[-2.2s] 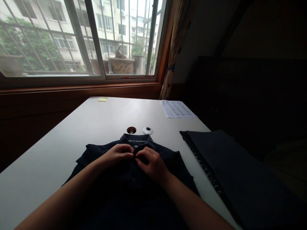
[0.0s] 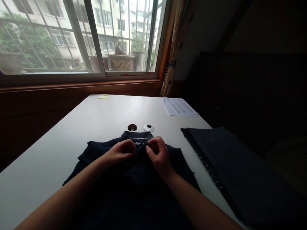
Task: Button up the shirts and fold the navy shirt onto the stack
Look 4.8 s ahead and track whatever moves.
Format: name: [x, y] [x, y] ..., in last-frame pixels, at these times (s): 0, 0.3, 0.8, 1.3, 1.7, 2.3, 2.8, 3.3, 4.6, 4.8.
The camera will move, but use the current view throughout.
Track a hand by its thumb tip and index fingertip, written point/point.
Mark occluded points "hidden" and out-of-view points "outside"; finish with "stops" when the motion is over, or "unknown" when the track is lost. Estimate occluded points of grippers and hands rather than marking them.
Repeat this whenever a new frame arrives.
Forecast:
right hand: [148, 147]/[149, 144] [146, 153]/[139, 146] [152, 148]/[148, 150] [148, 154]/[144, 154] [141, 153]/[137, 151] [141, 154]/[137, 153] [140, 154]/[137, 153] [140, 155]/[136, 154] [142, 153]/[138, 152] [143, 153]/[138, 152]

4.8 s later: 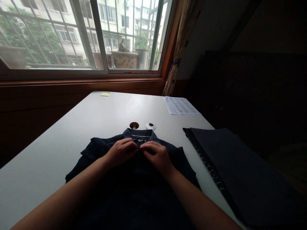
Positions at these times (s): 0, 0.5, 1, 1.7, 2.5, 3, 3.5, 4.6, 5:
right hand: [145, 150]/[140, 149] [144, 150]/[139, 148] [144, 151]/[141, 149] [144, 151]/[142, 150] [139, 155]/[140, 148] [142, 151]/[141, 151] [143, 151]/[139, 150] [146, 150]/[141, 151] [140, 153]/[141, 149]

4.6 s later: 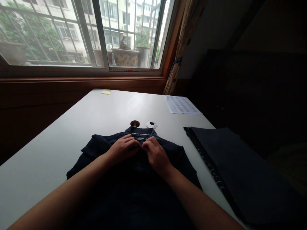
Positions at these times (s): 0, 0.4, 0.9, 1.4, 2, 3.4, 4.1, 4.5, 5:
navy button-up shirt: [138, 183] [138, 183] [138, 183] [138, 183] [138, 182] [137, 180] [139, 186] [138, 189] [133, 193]
left hand: [138, 147]/[139, 146] [138, 148]/[139, 146] [139, 148]/[139, 147] [139, 147]/[140, 146] [133, 140]/[135, 139] [133, 141]/[138, 139] [140, 156]/[137, 159] [139, 168]/[137, 166] [134, 169]/[132, 168]
right hand: [147, 148]/[142, 149] [141, 151]/[142, 147] [145, 148]/[142, 149] [145, 147]/[144, 149] [149, 144]/[148, 147] [156, 139]/[152, 137] [156, 139]/[151, 130] [152, 143]/[149, 130] [137, 170]/[137, 169]

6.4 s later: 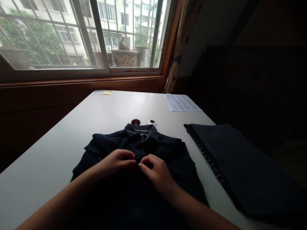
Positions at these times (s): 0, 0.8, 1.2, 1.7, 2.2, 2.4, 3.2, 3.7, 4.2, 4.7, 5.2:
left hand: [137, 163]/[135, 164] [138, 166]/[133, 168] [138, 162]/[135, 164] [138, 166]/[138, 166] [135, 162]/[142, 160] [137, 163]/[139, 163] [134, 161]/[136, 164] [133, 160]/[135, 163] [134, 163]/[136, 163] [135, 165]/[136, 167] [133, 155]/[133, 156]
right hand: [141, 165]/[141, 168] [142, 163]/[142, 166] [141, 165]/[140, 168] [146, 164]/[137, 160] [148, 162]/[142, 162] [148, 161]/[143, 162] [147, 163]/[142, 165] [143, 168]/[138, 167] [144, 165]/[141, 164] [145, 163]/[143, 162] [154, 156]/[153, 154]

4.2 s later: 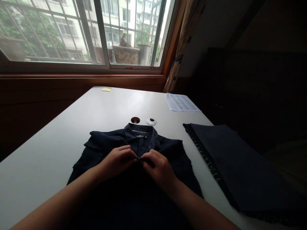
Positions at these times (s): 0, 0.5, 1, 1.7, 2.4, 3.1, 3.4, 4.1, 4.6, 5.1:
left hand: [134, 159]/[136, 160] [135, 161]/[136, 164] [134, 152]/[134, 153] [134, 155]/[140, 149] [131, 148]/[133, 145] [134, 169]/[135, 171] [134, 171]/[135, 172] [137, 177]/[140, 169] [138, 173]/[135, 176] [132, 166]/[132, 169]
right hand: [144, 162]/[141, 161] [145, 159]/[144, 158] [154, 153]/[153, 151] [157, 157]/[150, 158] [146, 177]/[134, 174] [148, 174]/[147, 177] [142, 177]/[139, 170] [145, 172]/[143, 172] [148, 174]/[144, 174] [150, 170]/[147, 169]

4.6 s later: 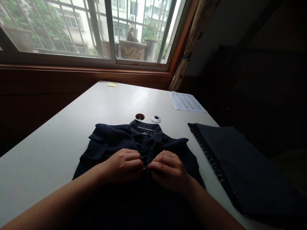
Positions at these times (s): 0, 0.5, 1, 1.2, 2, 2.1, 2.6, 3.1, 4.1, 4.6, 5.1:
navy button-up shirt: [140, 177] [140, 177] [140, 177] [140, 176] [140, 175] [140, 174] [138, 164] [139, 166] [139, 154] [140, 151] [141, 151]
left hand: [143, 169]/[140, 171] [137, 161]/[137, 164] [138, 162]/[138, 163] [138, 162]/[138, 163] [140, 157]/[138, 157] [139, 154]/[137, 154] [132, 126]/[138, 126] [130, 157]/[136, 155] [134, 138]/[138, 140] [137, 141]/[141, 140] [137, 140]/[139, 140]
right hand: [153, 170]/[149, 169] [155, 166]/[152, 165] [154, 168]/[148, 165] [150, 168]/[143, 166] [149, 157]/[146, 159] [149, 154]/[147, 156] [150, 130]/[144, 126] [143, 154]/[136, 152] [150, 151]/[144, 149] [149, 149]/[145, 149] [148, 149]/[141, 142]

